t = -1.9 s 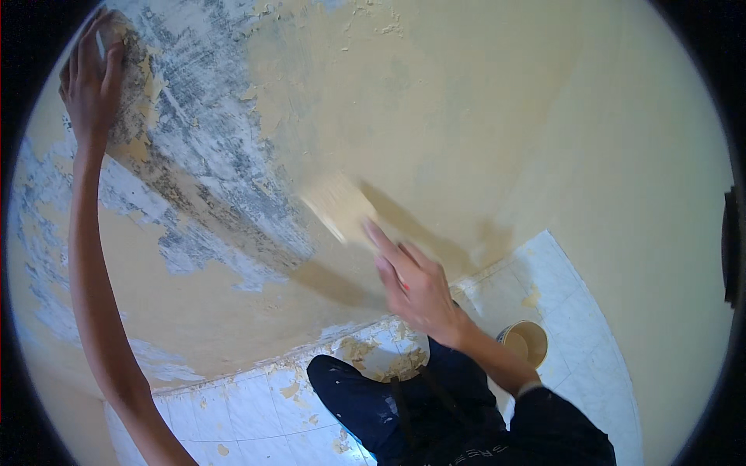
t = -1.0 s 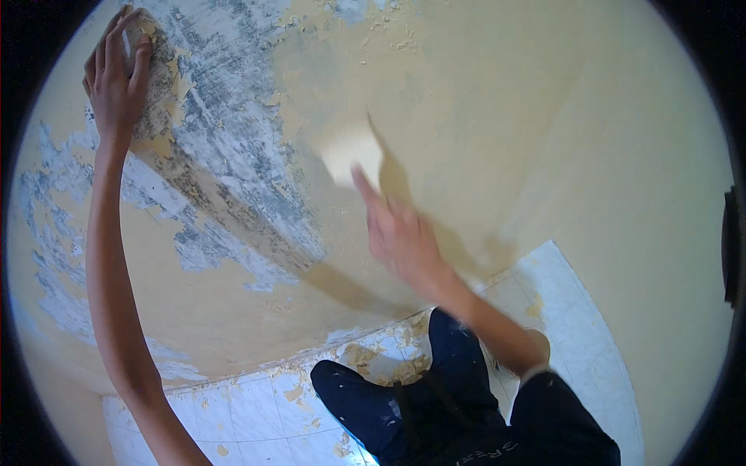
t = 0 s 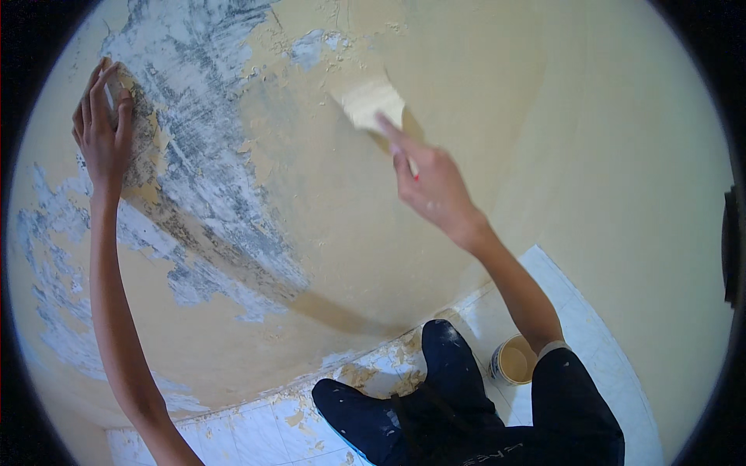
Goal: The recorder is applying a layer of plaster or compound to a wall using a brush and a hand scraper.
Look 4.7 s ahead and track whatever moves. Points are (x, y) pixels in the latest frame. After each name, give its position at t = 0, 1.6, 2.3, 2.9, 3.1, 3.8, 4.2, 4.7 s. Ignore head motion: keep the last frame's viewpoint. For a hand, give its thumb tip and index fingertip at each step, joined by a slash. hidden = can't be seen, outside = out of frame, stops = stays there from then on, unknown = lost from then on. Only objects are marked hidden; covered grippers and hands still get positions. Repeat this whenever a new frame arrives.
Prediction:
wide paintbrush with red-tipped handle: (378, 114) (532, 315) (101, 162) hidden hidden hidden hidden hidden
left hand: (125, 92)/(117, 64) (116, 95)/(110, 68) (105, 210)/(183, 128) unknown
right hand: (404, 167)/(388, 124) (527, 335)/(528, 329) (139, 189)/(157, 179) (322, 34)/(314, 25) (344, 43)/(322, 36) (348, 32)/(340, 31) outside (335, 37)/(332, 27)

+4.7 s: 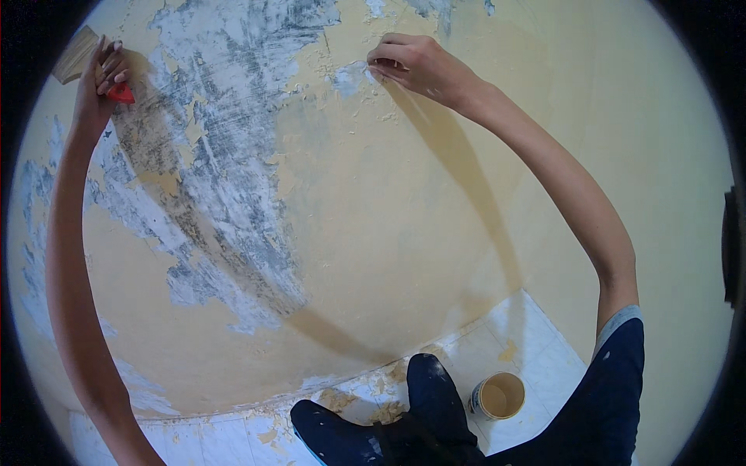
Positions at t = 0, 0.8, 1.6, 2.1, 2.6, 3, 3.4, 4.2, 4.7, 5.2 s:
left hand: (104, 44)/(123, 43) (106, 41)/(126, 42) (103, 48)/(126, 41) (103, 43)/(122, 43) (102, 49)/(122, 48) (102, 50)/(122, 48) (100, 49)/(121, 50) stops
right hand: (373, 71)/(371, 61) (378, 63)/(363, 59) (361, 62)/(362, 52) (362, 64)/(360, 61) (351, 69)/(349, 57) (353, 66)/(354, 56) (352, 60)/(353, 49) (404, 49)/(393, 49) (357, 52)/(352, 44) (368, 51)/(364, 51)

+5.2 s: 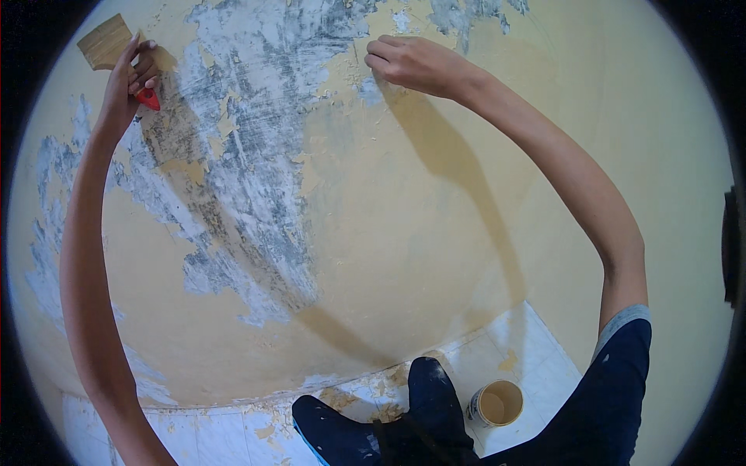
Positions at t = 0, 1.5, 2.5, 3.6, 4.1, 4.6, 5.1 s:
wide paintbrush with red-tipped handle: (115, 52) (111, 59) (114, 59) (113, 67) stops
left hand: (136, 37)/(154, 45) (132, 43)/(151, 50) (132, 45)/(151, 47) (130, 41)/(141, 57) stops
right hand: (391, 63)/(388, 63) (402, 62)/(397, 55) (370, 70)/(380, 76) (371, 64)/(384, 68) (370, 74)/(379, 65) (383, 61)/(384, 65) (368, 72)/(377, 73)

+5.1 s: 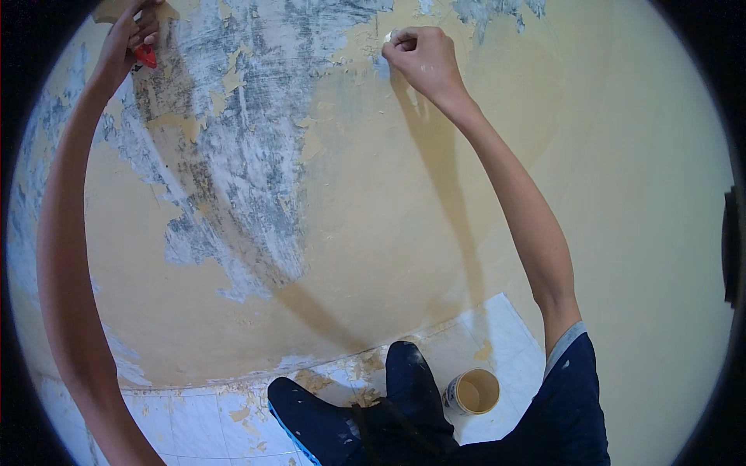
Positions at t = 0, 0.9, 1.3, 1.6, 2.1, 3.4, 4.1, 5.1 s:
left hand: outside/(151, 6) outside/(149, 6) outside/(150, 9) outside (139, 3)/(157, 5) (381, 41)/(358, 23) (381, 30)/(365, 25) (380, 26)/(361, 17)
right hand: (384, 47)/(391, 50) (389, 45)/(399, 60) (383, 44)/(401, 61) (383, 45)/(395, 57) (387, 35)/(392, 51) outside outside outside

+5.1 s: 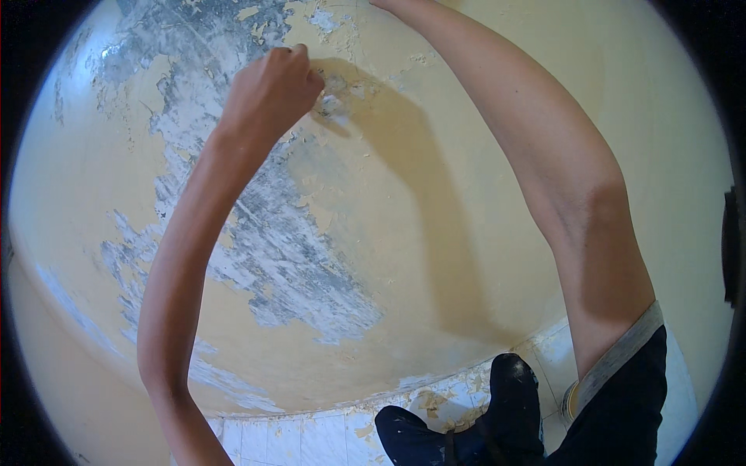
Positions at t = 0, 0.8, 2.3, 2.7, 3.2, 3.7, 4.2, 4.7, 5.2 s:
small yellow paint flake: hidden hidden hidden (291, 75) (226, 75) (369, 195) hidden hidden hidden
left hand: (312, 71)/(291, 75) (310, 68)/(295, 72) (307, 68)/(279, 85) (297, 72)/(286, 94) (237, 68)/(243, 82) (366, 183)/(339, 191) (307, 107)/(317, 90) (304, 129)/(297, 118) (315, 69)/(300, 54)

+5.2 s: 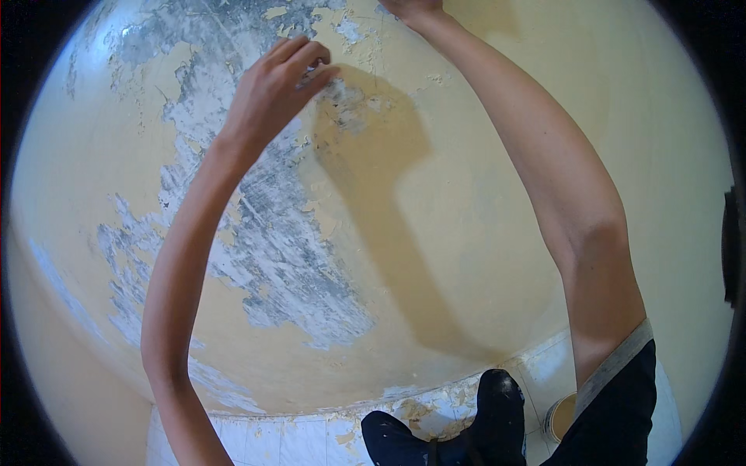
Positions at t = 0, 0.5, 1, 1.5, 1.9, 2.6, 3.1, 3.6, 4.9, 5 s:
left hand: (335, 77)/(322, 60) (314, 77)/(312, 62) (309, 77)/(309, 66) (299, 61)/(291, 49) (315, 78)/(311, 62) (323, 74)/(329, 63) (322, 63)/(339, 48) (323, 71)/(324, 55) (322, 69)/(317, 56) (309, 59)/(301, 51)

